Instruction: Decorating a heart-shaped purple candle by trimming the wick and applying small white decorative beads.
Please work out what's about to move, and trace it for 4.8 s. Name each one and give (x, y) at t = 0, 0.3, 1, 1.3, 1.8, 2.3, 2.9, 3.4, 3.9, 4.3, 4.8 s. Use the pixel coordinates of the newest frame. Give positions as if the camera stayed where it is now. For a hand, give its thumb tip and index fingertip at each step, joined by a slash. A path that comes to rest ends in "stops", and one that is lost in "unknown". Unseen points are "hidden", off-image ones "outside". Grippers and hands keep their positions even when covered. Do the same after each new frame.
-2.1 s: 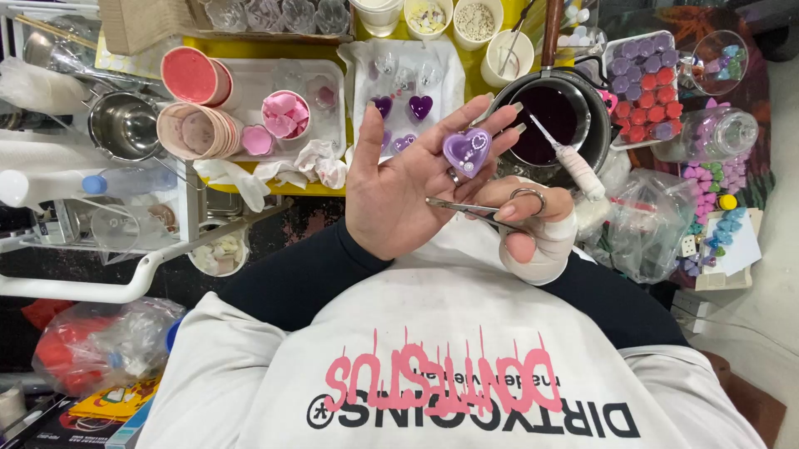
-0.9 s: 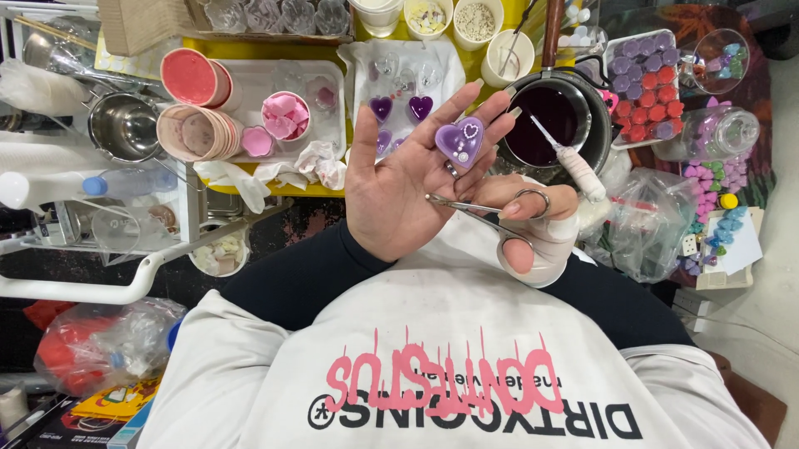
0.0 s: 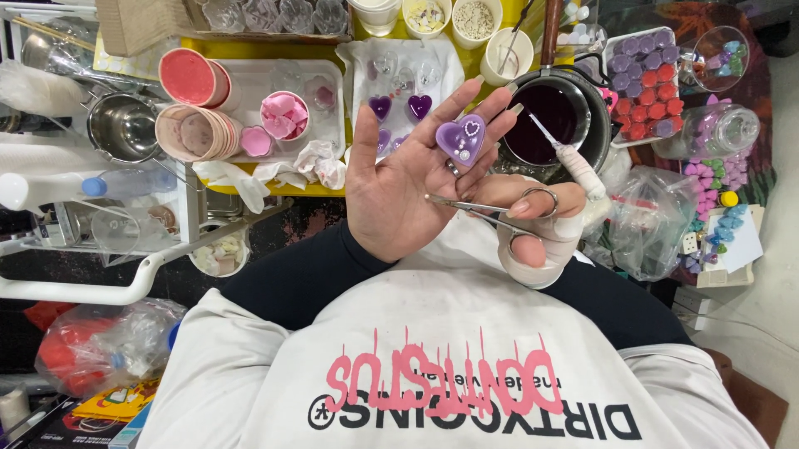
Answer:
purple heart-shaped candle: (461, 140) (457, 134) (459, 122) (458, 122) (461, 126) (462, 128) (460, 164) (459, 166) (460, 166) (459, 162) (466, 171)
small metal scissors: (489, 213) (485, 212) (486, 214) (486, 214) (487, 212) (494, 204) (547, 187) (545, 187) (545, 190) (582, 198) (521, 269)
left hand: (355, 100)/(478, 82) (353, 103)/(472, 75) (357, 95)/(474, 59) (355, 95)/(472, 59) (357, 98)/(475, 64) (359, 100)/(477, 66) (363, 112)/(483, 112) (358, 113)/(483, 114) (360, 112)/(483, 114) (356, 109)/(482, 110) (369, 114)/(489, 122)
right hand: (530, 260)/(521, 208) (520, 268)/(527, 200) (513, 269)/(522, 218) (517, 268)/(524, 218) (514, 268)/(521, 215) (531, 249)/(530, 204) (611, 223)/(583, 174) (614, 228)/(582, 174) (608, 235)/(581, 177) (647, 268)/(625, 201) (558, 336)/(575, 274)

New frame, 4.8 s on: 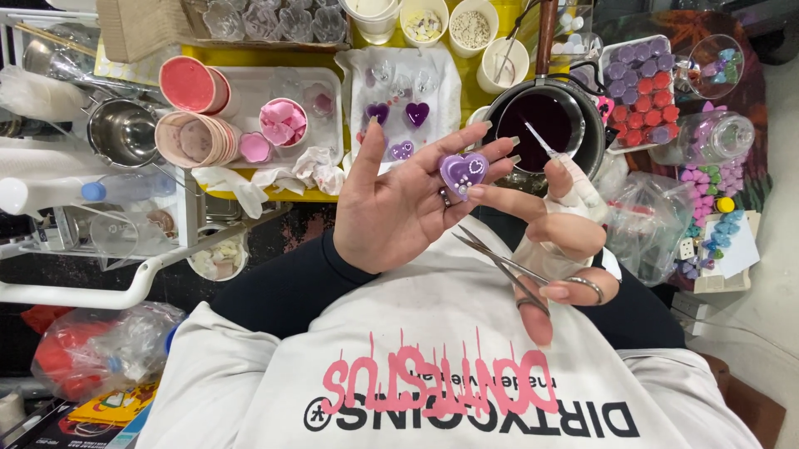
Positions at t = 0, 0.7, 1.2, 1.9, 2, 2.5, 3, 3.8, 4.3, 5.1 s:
purple heart-shaped candle: (463, 173) (461, 179) (462, 179) (411, 197) (401, 197) (362, 188) (378, 192) (395, 197) (397, 200) (380, 182)
small metal scissors: (518, 271) (512, 268) (530, 273) (559, 197) (532, 197) (481, 201) (438, 208) (437, 287) (431, 291) (484, 193)
left hand: (367, 117)/(486, 125) (364, 122)/(486, 128) (365, 123)/(485, 129) (397, 228)/(433, 159) (395, 220)/(422, 163) (356, 240)/(382, 158) (401, 227)/(400, 167) (427, 215)/(396, 172) (429, 217)/(401, 174) (392, 205)/(402, 148)
right hand: (555, 338)/(571, 276) (536, 338)/(548, 270) (561, 346)/(580, 282) (595, 240)/(600, 179) (572, 239)/(572, 181) (522, 250)/(535, 192) (557, 208)/(493, 178) (505, 328)/(497, 258) (504, 340)/(486, 268) (538, 229)/(542, 185)

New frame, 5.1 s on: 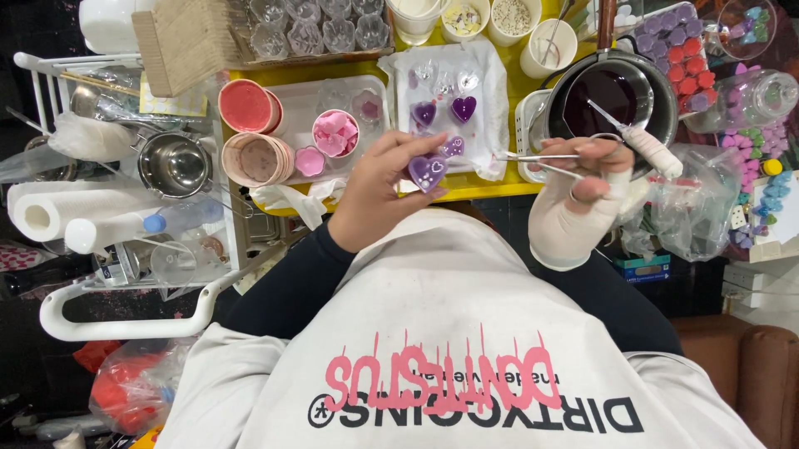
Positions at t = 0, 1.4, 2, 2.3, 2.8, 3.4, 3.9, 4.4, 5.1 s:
purple heart-shaped candle: (427, 172) (351, 170) (357, 175) (362, 172) (365, 176) (366, 174) (364, 176) (357, 182) (375, 209)
small metal scissors: (549, 162) (375, 173) (369, 165) (370, 155) stops
paper cup of white beads: (513, 16) (513, 16) (513, 16) (513, 16) (531, 10) (529, 1) (497, 15) (420, 119) (420, 201)
left hand: (440, 194)/(447, 137) (365, 189)/(338, 158) (368, 192)/(350, 155) (376, 188)/(357, 150) (378, 193)/(359, 161) (379, 191)/(359, 158) (379, 191)/(365, 158) (388, 184)/(366, 172) (427, 233)/(387, 189)
right hand: (593, 203)/(593, 159) (386, 194)/(387, 191) (386, 189)/(382, 188) (436, 104)/(435, 92) (514, 27)/(522, 13) (522, 27)/(519, 27) (506, 52)/(509, 44) (459, 146)/(455, 142) (467, 220)/(462, 216)

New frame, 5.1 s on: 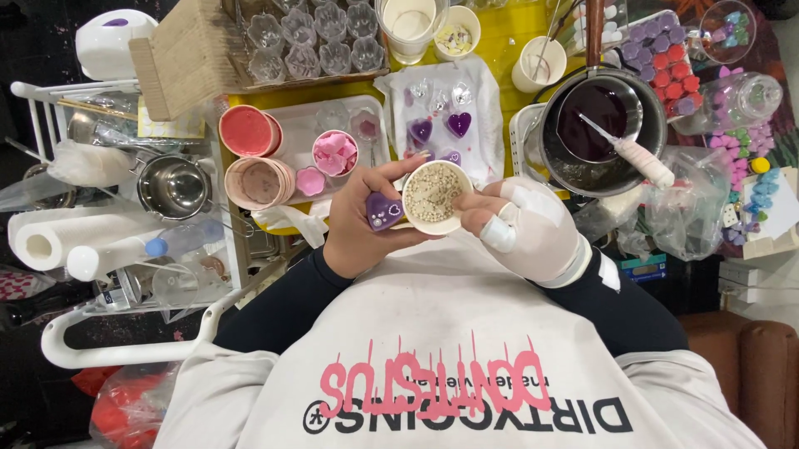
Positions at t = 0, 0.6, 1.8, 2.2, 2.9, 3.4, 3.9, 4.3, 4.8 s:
purple heart-shaped candle: (383, 212) (391, 224) (391, 225) (389, 229) (391, 230) (392, 229) (393, 229) (393, 228) (387, 209)
paper cup of white beads: (437, 197) (451, 215) (443, 215) (449, 215) (445, 217) (445, 216) (446, 217) (444, 217) (444, 190)
left hand: (434, 234)/(394, 192) (440, 244)/(397, 206) (436, 244)/(398, 209) (433, 247)/(398, 212) (433, 249)/(399, 214) (432, 247)/(399, 212) (435, 247)/(401, 212) (436, 246)/(404, 210) (436, 224)/(395, 190)
right hand: (473, 220)/(468, 216) (490, 222)/(496, 201) (451, 221)/(441, 191) (475, 227)/(482, 213) (454, 230)/(458, 209) (441, 234)/(448, 209) (432, 222)/(439, 203) (434, 219)/(445, 202) (461, 197)/(467, 185)

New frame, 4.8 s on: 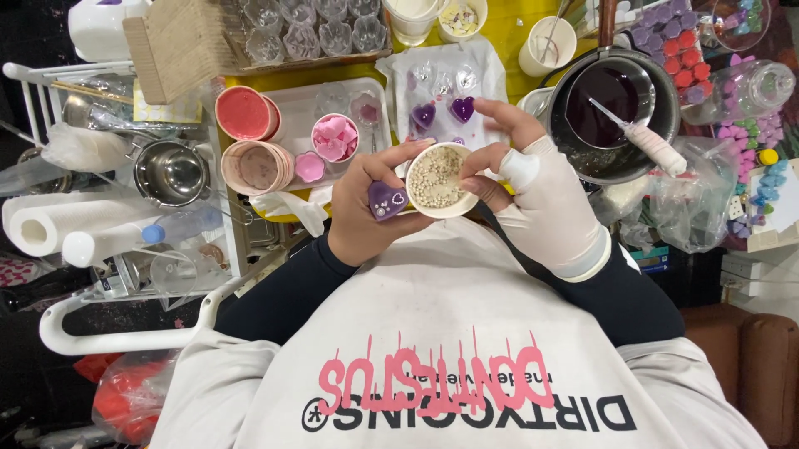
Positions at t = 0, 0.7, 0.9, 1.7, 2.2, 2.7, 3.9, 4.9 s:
purple heart-shaped candle: (386, 201) (403, 172) (383, 181) (357, 195) (358, 201) (333, 196) (458, 154) (437, 168)
paper cup of white beads: (442, 180) (561, 88) outside (510, 18) stops
left hand: (436, 216)/(394, 181) (451, 177)/(416, 150) (426, 181)/(392, 164) (394, 188)/(363, 179) (396, 194)/(365, 185) (369, 184)/(333, 178) (400, 118)/(464, 117) (356, 147)/(439, 124)
right hand: (461, 188)/(467, 175) (506, 103)/(517, 91) (542, 16)/(549, 6) (517, 6)/outside (517, 14)/(525, 9) (462, 52)/(465, 52) (444, 220)/(449, 206) (508, 174)/(522, 173)

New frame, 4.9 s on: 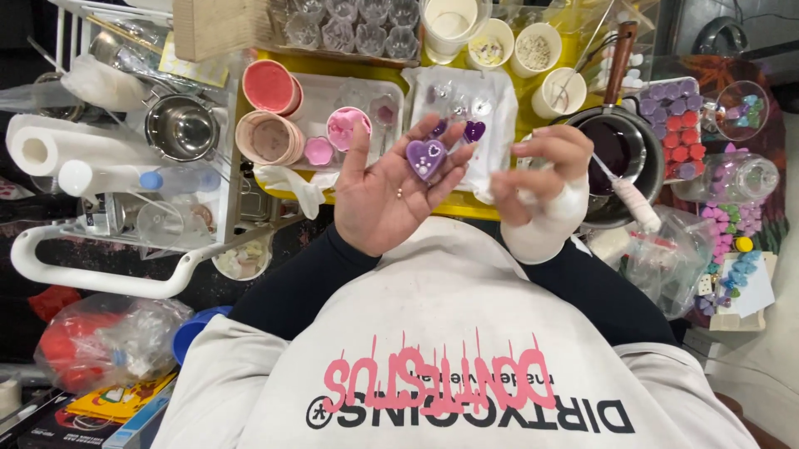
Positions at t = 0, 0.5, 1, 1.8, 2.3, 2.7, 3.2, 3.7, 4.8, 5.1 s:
purple heart-shaped candle: (426, 158) (338, 148) (347, 150) (487, 133) (528, 143) (521, 144) (522, 149) (521, 153) (501, 212) (502, 211)
small metal scissors: hidden hidden hidden (531, 228) (553, 223) (539, 218) (536, 223) (547, 223) (579, 195) (574, 193)
left hand: (353, 121)/(436, 118) (255, 124)/(337, 108) (269, 117)/(348, 108) (426, 76)/(505, 97) (460, 75)/(548, 111) (454, 79)/(544, 113) (455, 84)/(544, 121) (460, 86)/(547, 122) (440, 112)/(534, 192) (442, 111)/(532, 189)
right hand: (489, 176)/(502, 177) (391, 190)/(381, 185) (403, 155)/(393, 153) (565, 296)/(567, 240) (574, 307)/(582, 246) (556, 299)/(570, 242) (552, 294)/(569, 247) (589, 301)/(588, 250) (597, 237)/(603, 200) (581, 246)/(591, 204)

